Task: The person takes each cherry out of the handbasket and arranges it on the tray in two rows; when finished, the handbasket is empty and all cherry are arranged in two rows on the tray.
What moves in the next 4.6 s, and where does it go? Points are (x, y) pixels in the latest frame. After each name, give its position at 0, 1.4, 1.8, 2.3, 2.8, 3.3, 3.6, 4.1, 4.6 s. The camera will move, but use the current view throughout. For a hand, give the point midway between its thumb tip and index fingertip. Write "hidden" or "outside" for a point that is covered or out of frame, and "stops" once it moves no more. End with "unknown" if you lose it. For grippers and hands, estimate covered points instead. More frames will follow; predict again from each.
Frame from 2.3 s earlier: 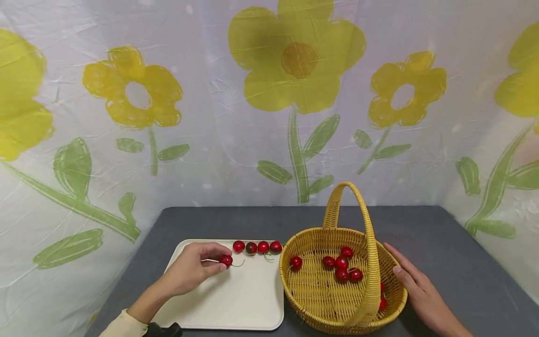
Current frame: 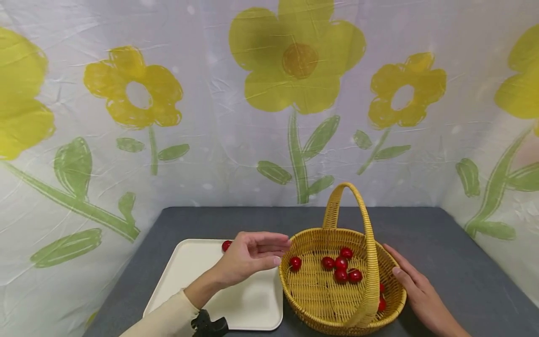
red cherry: (341, 276) hidden hidden (327, 279) (333, 269) (313, 272) (257, 273) (210, 274) (216, 259)
left hand: (278, 248) (333, 285) (323, 285) (329, 287) (332, 268) (314, 273) (260, 273) (213, 273) (216, 258)

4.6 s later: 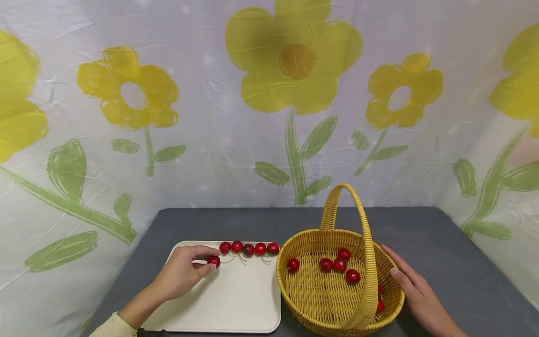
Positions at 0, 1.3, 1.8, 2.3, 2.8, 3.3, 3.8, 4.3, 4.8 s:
red cherry: (213, 261) (213, 248) stops
left hand: (213, 260) (213, 245) (209, 246) (209, 249) (208, 245) (248, 242) (320, 249) (325, 270) (326, 264)

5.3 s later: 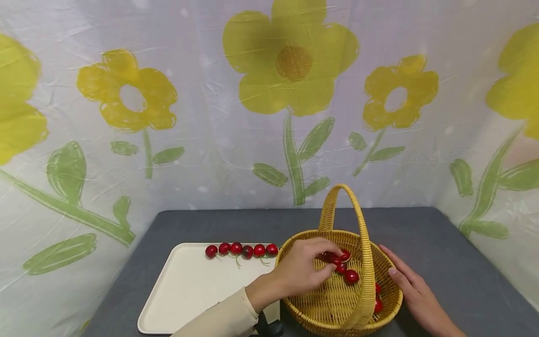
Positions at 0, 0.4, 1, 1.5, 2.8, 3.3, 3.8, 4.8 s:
red cherry: (332, 256) (298, 272) (212, 280) (196, 266) (200, 252) stops
left hand: (332, 260) (295, 271) (213, 279) (197, 265) (194, 249) (237, 248) (331, 282) (350, 296)

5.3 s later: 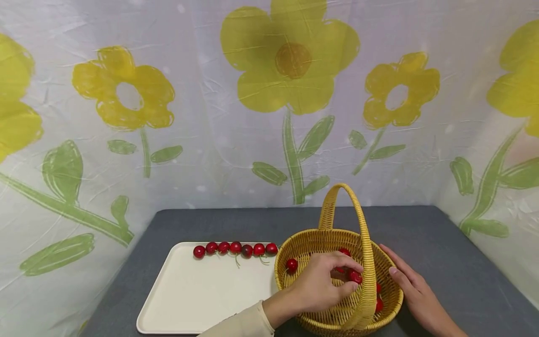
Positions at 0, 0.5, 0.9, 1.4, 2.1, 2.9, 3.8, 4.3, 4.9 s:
red cherry: (355, 277) (329, 276) (259, 292) (258, 315) (271, 312) stops
left hand: (352, 274) (329, 274) (261, 289) (258, 311) (268, 309) (279, 286) (360, 296) (342, 303) (324, 287)

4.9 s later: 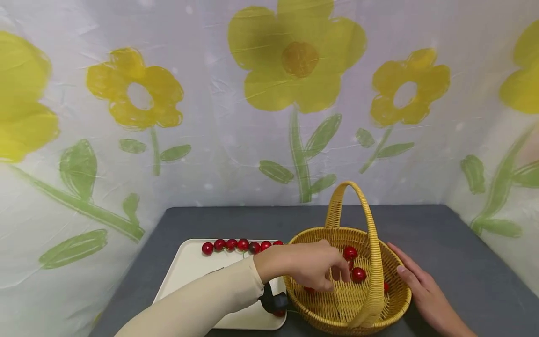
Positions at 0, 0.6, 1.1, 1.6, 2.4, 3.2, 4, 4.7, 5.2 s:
red cherry: (309, 288) (304, 288) (310, 274) (254, 294) (263, 300) stops
red cherry: (299, 262) (299, 262) (299, 262) (299, 262) (299, 262) (299, 262) (309, 268) (317, 273) (319, 269)
left hand: (331, 285) (298, 287) (310, 276) (256, 289) (263, 296) (260, 286) (304, 264) (316, 278) (319, 272)

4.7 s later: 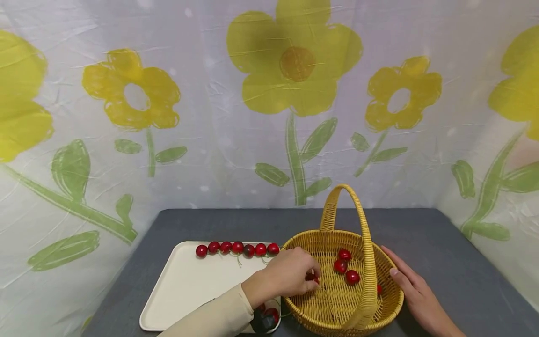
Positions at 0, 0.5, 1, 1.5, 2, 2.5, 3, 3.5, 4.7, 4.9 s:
red cherry: (312, 275) (313, 272) (315, 264) (301, 265) (240, 292) (231, 311) (241, 309) (243, 304) hidden hidden
left hand: (311, 281) (314, 274) (313, 262) (300, 266) (242, 291) (232, 310) (244, 309) (244, 303) (322, 250) (332, 253)

